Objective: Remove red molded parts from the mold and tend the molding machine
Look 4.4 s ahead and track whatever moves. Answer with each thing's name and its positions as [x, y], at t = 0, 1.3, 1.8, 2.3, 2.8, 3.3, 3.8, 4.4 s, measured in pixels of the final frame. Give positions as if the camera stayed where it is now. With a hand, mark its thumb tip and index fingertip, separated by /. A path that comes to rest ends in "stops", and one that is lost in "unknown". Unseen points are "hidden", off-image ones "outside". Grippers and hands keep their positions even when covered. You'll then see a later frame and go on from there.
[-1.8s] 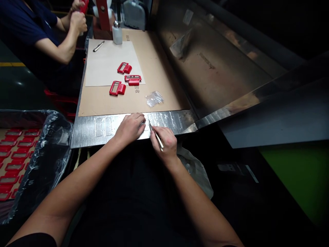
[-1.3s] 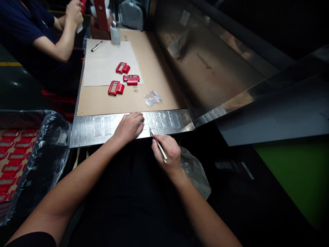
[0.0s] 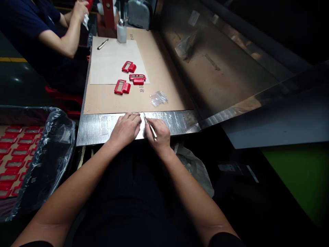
slim pale-handled hand tool: [151, 128] [152, 138] [142, 128] [145, 141] [151, 154] [132, 128] [136, 145] [138, 153]
left hand: [139, 124]/[142, 123] [133, 127]/[135, 124] [133, 127]/[133, 124] [132, 127]/[133, 125] [130, 124]/[132, 123] [122, 126]/[124, 124] [122, 125]/[124, 125] [114, 125]/[119, 123]
right hand: [147, 125]/[145, 120] [149, 136]/[145, 130] [138, 125]/[136, 121] [141, 136]/[138, 133] [145, 148]/[141, 142] [128, 125]/[126, 120] [132, 141]/[129, 136] [134, 147]/[129, 141]

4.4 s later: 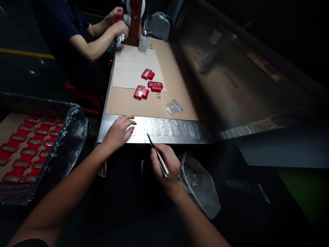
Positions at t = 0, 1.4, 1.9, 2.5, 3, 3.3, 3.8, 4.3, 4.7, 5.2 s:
slim pale-handled hand tool: [158, 157] [148, 161] [134, 132] [134, 141] [134, 149] [135, 153] [138, 161] [202, 126] [207, 125] [206, 129]
left hand: [134, 127]/[138, 126] [131, 129]/[134, 128] [123, 128]/[125, 126] [124, 128]/[125, 127] [124, 128]/[125, 126] [123, 128]/[125, 126] [123, 128]/[125, 126] [124, 129]/[124, 126] [124, 128]/[123, 122] [190, 150]/[196, 133]
right hand: [153, 151]/[151, 145] [144, 155]/[141, 150] [130, 129]/[129, 125] [130, 136]/[128, 133] [131, 144]/[128, 141] [131, 148]/[128, 144] [136, 155]/[132, 151] [194, 127]/[202, 121] [205, 133]/[203, 125] [201, 147]/[199, 141]

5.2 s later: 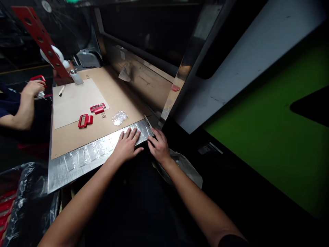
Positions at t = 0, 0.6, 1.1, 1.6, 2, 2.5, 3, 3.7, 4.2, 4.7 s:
clear plastic window insert: [144, 132] [130, 181] [128, 183] [123, 191] [131, 183] [127, 183] [133, 177] [133, 176] [131, 178] hidden
clear protective film: hidden hidden hidden hidden hidden [126, 181] [141, 203] [139, 204] [135, 205] [101, 215]
left hand: [142, 147]/[141, 131] [127, 164]/[128, 170] [121, 180]/[124, 179] [119, 186]/[120, 190] [129, 192]/[128, 199] [120, 179]/[120, 176] [135, 224]/[139, 219] [132, 222]/[135, 224] [131, 219]/[129, 216] [92, 224]/[99, 205]
right hand: [150, 140]/[146, 137] [141, 192]/[139, 179] [134, 195]/[135, 202] [128, 206]/[126, 214] [132, 199]/[128, 201] [131, 195]/[129, 203] [138, 188]/[137, 199] [138, 190]/[136, 198] [138, 189]/[134, 190] [104, 209]/[106, 220]

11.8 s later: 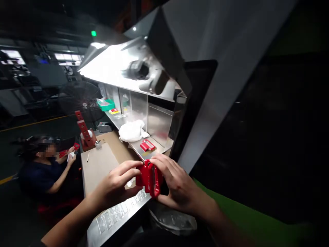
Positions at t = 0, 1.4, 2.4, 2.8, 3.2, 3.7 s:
red molded window frame: [144, 176] [81, 105] outside [74, 168] [86, 183] [89, 181]
red molded window frame: [155, 180] [140, 115] [86, 112] [83, 155] [98, 165] [110, 190]
left hand: [138, 185]/[142, 174] [58, 115]/[80, 111] outside [70, 172]/[67, 176] [88, 182]/[86, 184] [92, 189]/[89, 189]
right hand: [157, 192]/[150, 161] [160, 111]/[128, 107] [112, 101]/[66, 102] [79, 174]/[97, 125] [98, 186]/[110, 141] [109, 204]/[117, 170]

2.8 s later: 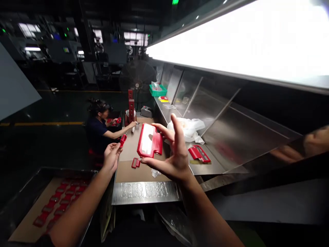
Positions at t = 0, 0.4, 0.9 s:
red molded window frame: [123, 141] [123, 155] [125, 154]
red molded window frame: [150, 141] [153, 154] [146, 176]
left hand: [119, 142]/[116, 144] [125, 154]/[123, 155] [126, 162]/[124, 159]
right hand: [144, 160]/[172, 113] [147, 174]/[174, 136] [142, 188]/[157, 162]

